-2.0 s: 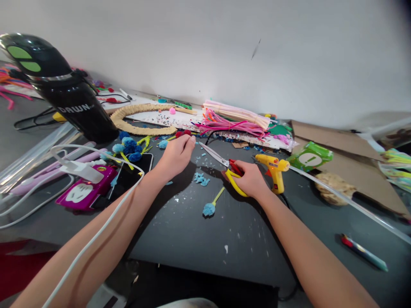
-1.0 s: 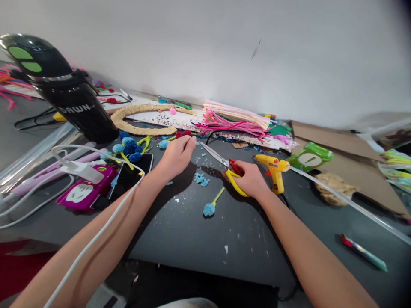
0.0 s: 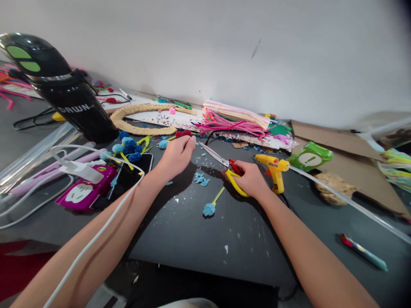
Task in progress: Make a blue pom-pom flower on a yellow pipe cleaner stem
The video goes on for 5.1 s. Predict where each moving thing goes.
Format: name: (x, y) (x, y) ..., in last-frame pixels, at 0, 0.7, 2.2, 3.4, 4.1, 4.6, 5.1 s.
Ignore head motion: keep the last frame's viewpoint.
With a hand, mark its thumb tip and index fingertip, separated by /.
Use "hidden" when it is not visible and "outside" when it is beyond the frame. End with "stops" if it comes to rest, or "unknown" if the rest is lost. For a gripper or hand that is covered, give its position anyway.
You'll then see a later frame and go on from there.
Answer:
left hand: (197, 138)/(190, 152) (196, 138)/(189, 152) (202, 145)/(195, 146) (198, 136)/(195, 145) (203, 140)/(201, 149) stops

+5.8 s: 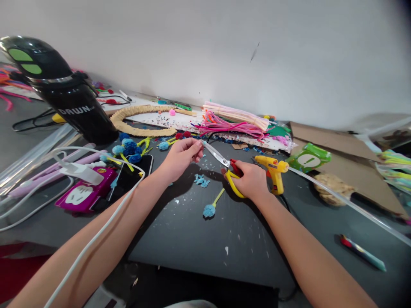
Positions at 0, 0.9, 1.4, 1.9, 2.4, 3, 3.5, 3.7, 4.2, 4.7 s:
scissors with red and yellow handles: (229, 165) (233, 161) (232, 162) (231, 163) (231, 162) (232, 161) (237, 160) (234, 162) stops
small light blue snippet: (200, 143) (197, 143) (204, 157) (204, 157) (204, 157) (204, 157) (204, 157) (204, 157) hidden hidden
left hand: (206, 142)/(202, 151) (200, 142)/(197, 151) (189, 154)/(190, 158) (201, 169)/(202, 174) (198, 156)/(203, 156) (201, 152)/(200, 155) (200, 147)/(197, 148) (197, 148)/(197, 145) (201, 156)/(207, 153) (197, 152)/(197, 153)
right hand: (227, 172)/(234, 173) (230, 169)/(240, 175) (226, 169)/(238, 175) (224, 170)/(236, 176) (225, 169)/(236, 175) (227, 168)/(236, 174) (230, 168)/(242, 175) (229, 169)/(241, 175) (227, 171)/(237, 175) (228, 171)/(237, 175)

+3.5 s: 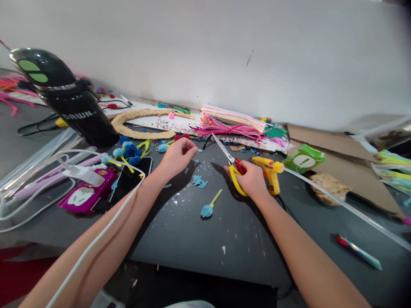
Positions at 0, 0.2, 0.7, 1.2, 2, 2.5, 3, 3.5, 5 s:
scissors with red and yellow handles: (234, 162) (232, 163) (229, 164) (229, 164) (227, 167) stops
left hand: (198, 149)/(195, 150) (195, 150)/(195, 147) (200, 158)/(205, 155) (195, 154)/(196, 155) (193, 154)/(191, 156) (193, 155)/(193, 156) (196, 149)/(194, 147) (198, 149)/(196, 152) (199, 148)/(198, 153)

